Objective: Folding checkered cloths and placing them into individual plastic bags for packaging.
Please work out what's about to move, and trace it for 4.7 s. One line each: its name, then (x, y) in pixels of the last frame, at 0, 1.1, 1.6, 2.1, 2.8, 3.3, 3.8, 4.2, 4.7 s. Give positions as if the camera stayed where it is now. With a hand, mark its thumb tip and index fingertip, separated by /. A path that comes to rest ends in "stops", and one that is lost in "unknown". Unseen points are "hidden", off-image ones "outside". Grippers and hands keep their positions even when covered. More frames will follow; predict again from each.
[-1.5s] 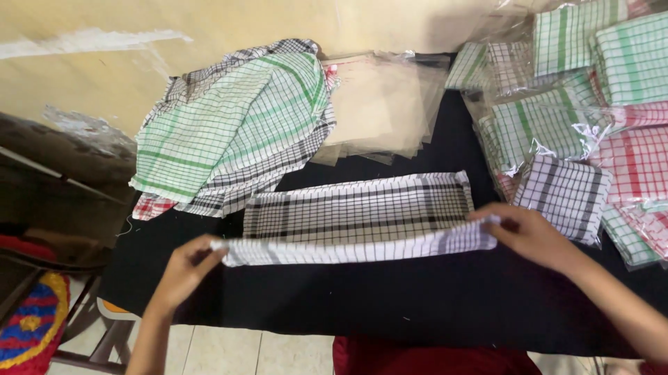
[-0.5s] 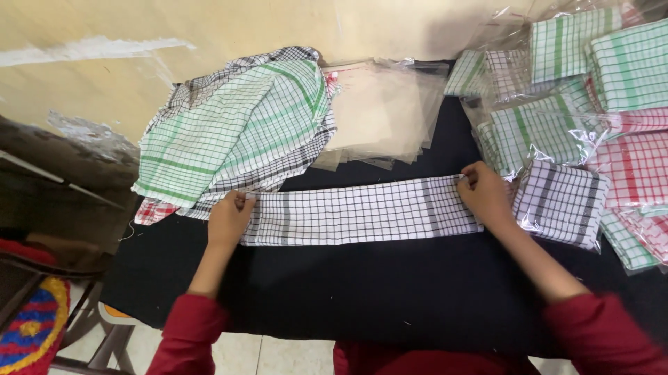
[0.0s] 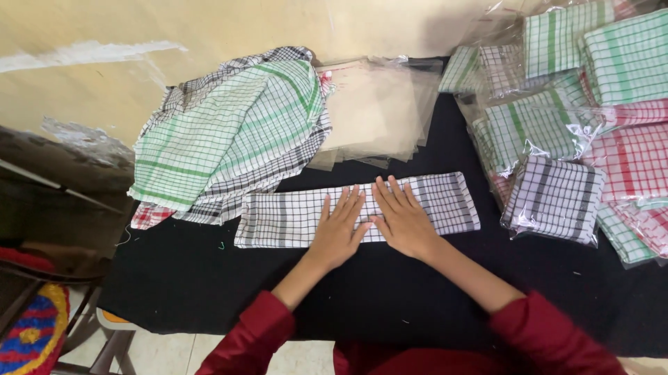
black-and-white checkered cloth: (358, 213) (358, 213) (357, 215) (371, 211) (383, 209) (385, 208) (385, 208) (386, 209) (408, 204)
left hand: (371, 225)/(364, 195) (239, 222)/(237, 201) (253, 246)/(242, 260) (288, 233)/(282, 238) (297, 244)/(292, 201) (298, 243)/(309, 213) (290, 241)/(288, 227) (311, 233)/(299, 231) (367, 222)/(366, 214)
right hand: (372, 218)/(373, 189) (419, 189)/(430, 165) (283, 188)/(288, 172) (301, 180)/(299, 179) (321, 206)/(333, 175) (309, 218)/(302, 191) (313, 227)/(322, 191) (316, 224)/(325, 188) (345, 183)/(358, 182)

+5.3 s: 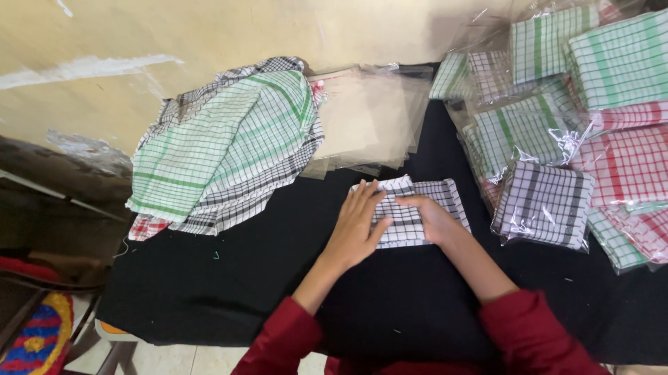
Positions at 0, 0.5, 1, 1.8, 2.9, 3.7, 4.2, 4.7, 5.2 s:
black-and-white checkered cloth: (405, 214) (408, 213) (410, 213) (411, 216) (455, 203) (448, 210) stops
clear plastic bag: hidden hidden hidden hidden hidden hidden (374, 131) (366, 131) (357, 155)
left hand: (393, 219)/(386, 193) (401, 239)/(389, 195) (395, 235)/(388, 196) (368, 218)/(356, 224) (446, 235)/(443, 198) (367, 179)/(368, 160) (342, 172)/(344, 163) (360, 178)/(355, 168) (292, 155)/(339, 159)
right hand: (389, 200)/(384, 202) (392, 197)/(397, 181) (408, 197)/(407, 172) (390, 216)/(396, 186) (452, 191)/(465, 159) (434, 208)/(452, 178) (433, 200)/(426, 181) (379, 160)/(377, 151) (366, 196)/(362, 189)

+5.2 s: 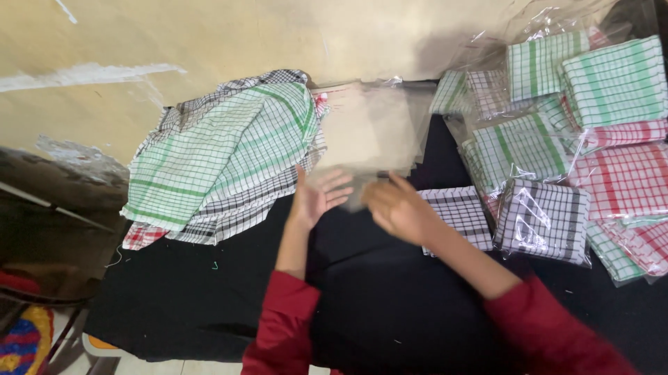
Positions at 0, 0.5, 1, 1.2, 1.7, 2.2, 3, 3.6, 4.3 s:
black-and-white checkered cloth: (454, 220) (454, 220) (454, 220) (454, 220) (454, 220) (451, 223) (449, 220) (385, 123) (381, 140)
clear plastic bag: (360, 167) (356, 218) (372, 192) (389, 169) (366, 218) (353, 215) (349, 221) (369, 222) (377, 224)
left hand: (296, 165)/(342, 171) (345, 183)/(355, 175) (361, 183)/(318, 156) (369, 190)/(367, 160) (326, 175)/(358, 174) (338, 181)/(351, 176) (333, 182)/(351, 181) (362, 199)/(374, 187) (366, 203)/(374, 191)
right hand: (370, 208)/(366, 200) (396, 258)/(389, 232) (404, 180)/(409, 184) (381, 182)/(386, 181) (419, 184)/(418, 179) (438, 215)/(436, 190) (432, 214)/(422, 194) (391, 116)/(395, 100) (383, 130)/(385, 115)

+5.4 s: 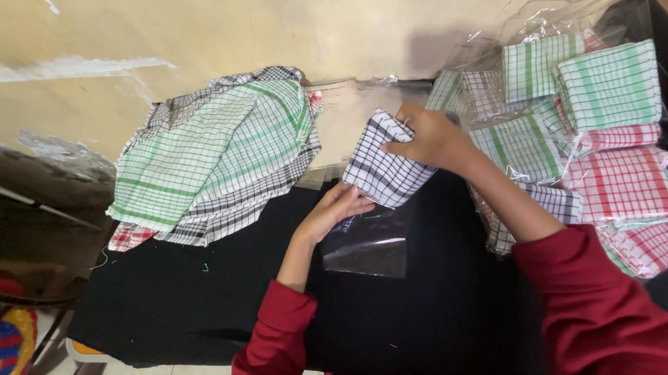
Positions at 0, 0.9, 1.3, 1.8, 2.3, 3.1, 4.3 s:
black-and-white checkered cloth: (389, 159) (386, 169) (389, 180) (408, 179) (404, 181) (394, 180) (419, 176)
clear plastic bag: (369, 222) (357, 230) (370, 233) (388, 220) (402, 193) (394, 177) (419, 167)
left hand: (354, 187)/(362, 184) (367, 194)/(362, 188) (367, 204)/(371, 186) (375, 192)/(384, 180) (384, 171)/(392, 152) (372, 146)/(397, 126) (380, 147)/(382, 139)
right hand: (384, 147)/(397, 129) (385, 164)/(391, 145) (377, 171)/(375, 151) (404, 160)/(395, 123) (405, 166)/(412, 158) (428, 172)/(421, 156) (453, 119)/(458, 104)

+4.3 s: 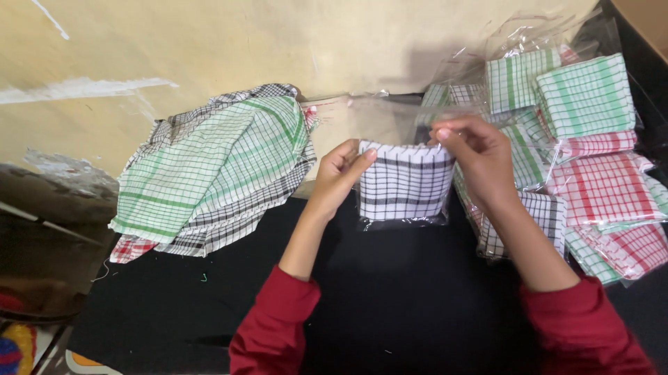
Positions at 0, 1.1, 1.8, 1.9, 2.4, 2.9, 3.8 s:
black-and-white checkered cloth: (404, 182) (392, 176) (388, 218) (388, 218) (388, 218) (388, 218) (402, 215)
clear plastic bag: (404, 174) (392, 164) (388, 208) (388, 208) (388, 208) (388, 208) (401, 206)
left hand: (368, 156)/(370, 149) (355, 145)/(358, 137) (351, 203)/(329, 184) (354, 198)/(344, 178) (386, 218)/(373, 190) (382, 211)/(375, 193) (363, 207)/(359, 193)
right hand: (432, 128)/(436, 115) (425, 155)/(427, 120) (424, 176)/(451, 155) (415, 182)/(428, 156) (387, 214)/(391, 186) (391, 209)/(393, 187) (411, 204)/(428, 185)

